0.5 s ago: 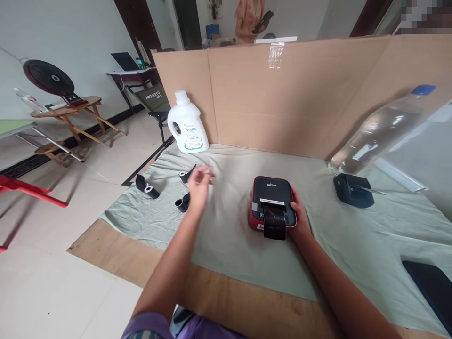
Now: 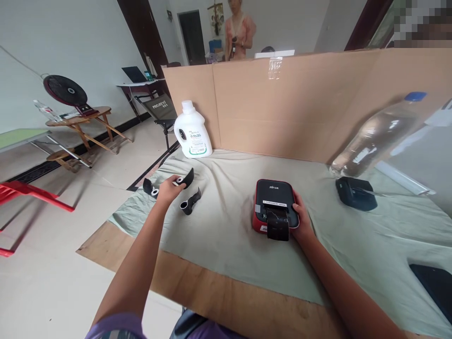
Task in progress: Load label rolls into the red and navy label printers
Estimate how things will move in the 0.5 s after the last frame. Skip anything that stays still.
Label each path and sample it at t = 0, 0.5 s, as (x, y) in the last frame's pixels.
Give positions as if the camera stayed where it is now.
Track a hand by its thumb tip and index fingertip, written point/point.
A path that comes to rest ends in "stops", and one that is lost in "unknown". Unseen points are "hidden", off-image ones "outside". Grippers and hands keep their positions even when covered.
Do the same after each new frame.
black label roll with white core: (184, 179) (178, 198)
left hand: (185, 187)/(183, 182) (175, 198)/(170, 184)

